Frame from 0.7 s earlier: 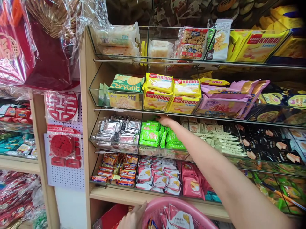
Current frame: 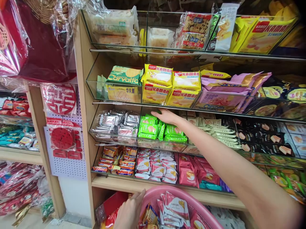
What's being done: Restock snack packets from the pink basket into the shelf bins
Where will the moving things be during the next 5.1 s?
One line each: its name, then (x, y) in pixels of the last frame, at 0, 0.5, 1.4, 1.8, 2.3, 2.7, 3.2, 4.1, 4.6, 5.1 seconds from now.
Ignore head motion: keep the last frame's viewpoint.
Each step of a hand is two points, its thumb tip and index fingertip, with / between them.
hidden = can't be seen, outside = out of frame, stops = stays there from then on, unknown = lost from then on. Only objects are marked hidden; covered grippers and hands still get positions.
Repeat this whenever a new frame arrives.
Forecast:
pink plastic basket: (172, 213) (176, 220) outside outside outside outside outside outside outside outside
green snack packet: hidden (166, 117) outside outside outside outside outside outside outside outside
left hand: (139, 202)/(147, 190) (140, 202)/(146, 190) (145, 198)/(149, 190) stops
right hand: (151, 112)/(152, 108) (164, 120)/(164, 111) outside outside outside outside outside outside outside outside

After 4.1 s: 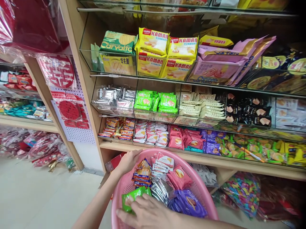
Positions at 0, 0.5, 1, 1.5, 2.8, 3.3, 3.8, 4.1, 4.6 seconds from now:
pink plastic basket: (164, 194) (164, 203) (165, 202) (164, 202) (159, 174) (159, 169) (159, 170) (159, 171) (158, 175)
right hand: (130, 219)/(119, 211) (136, 215)/(125, 196) (143, 212)/(130, 189) (141, 213)/(130, 188) (204, 95)/(201, 91) (191, 93)/(189, 93) (192, 103)/(190, 98) (192, 96)/(189, 93) (194, 96)/(192, 94)

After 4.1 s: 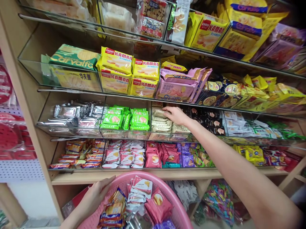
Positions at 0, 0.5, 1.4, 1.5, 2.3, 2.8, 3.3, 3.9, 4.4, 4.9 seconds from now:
pink plastic basket: (135, 205) (134, 213) outside outside outside outside outside outside outside (133, 213)
cream snack packet: hidden (166, 111) (151, 208) (147, 214) (143, 217) outside outside outside hidden hidden
right hand: (164, 113)/(161, 110) (165, 113)/(163, 111) (162, 205)/(146, 210) (158, 209)/(142, 216) outside/(149, 203) outside outside outside (156, 210)/(145, 212) (163, 112)/(161, 106)

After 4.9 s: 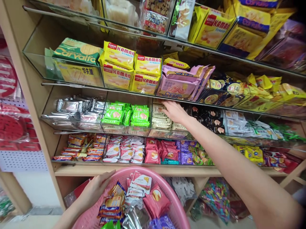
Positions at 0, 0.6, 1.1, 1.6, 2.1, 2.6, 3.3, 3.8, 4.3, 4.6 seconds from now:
pink plastic basket: (131, 204) (133, 196) (133, 196) (132, 199) (132, 199) (132, 202) (132, 206) outside outside outside
cream snack packet: hidden hidden hidden hidden hidden (160, 104) (158, 106) (162, 110) outside outside
right hand: (163, 109)/(161, 103) (156, 100)/(160, 102) unknown

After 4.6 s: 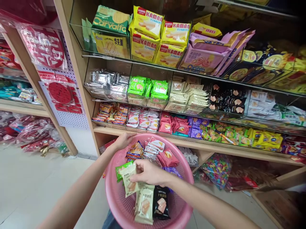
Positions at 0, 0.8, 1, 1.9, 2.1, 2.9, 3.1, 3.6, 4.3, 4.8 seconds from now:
pink plastic basket: (149, 184) (149, 184) (149, 184) (149, 184) (149, 184) (148, 184) (148, 183) (148, 183) (145, 166) (149, 153)
cream snack packet: (130, 179) (127, 190) (126, 190) (132, 191) (132, 197) (137, 196) (137, 194) (128, 190) hidden hidden
right hand: (130, 181)/(131, 174) (131, 192)/(130, 189) (130, 191)/(130, 187) (136, 186)/(136, 186) (134, 188)/(137, 190) (142, 187)/(140, 191) (148, 180)/(143, 182) (136, 197)/(135, 187) (159, 148)/(158, 149) (184, 80)/(182, 78)

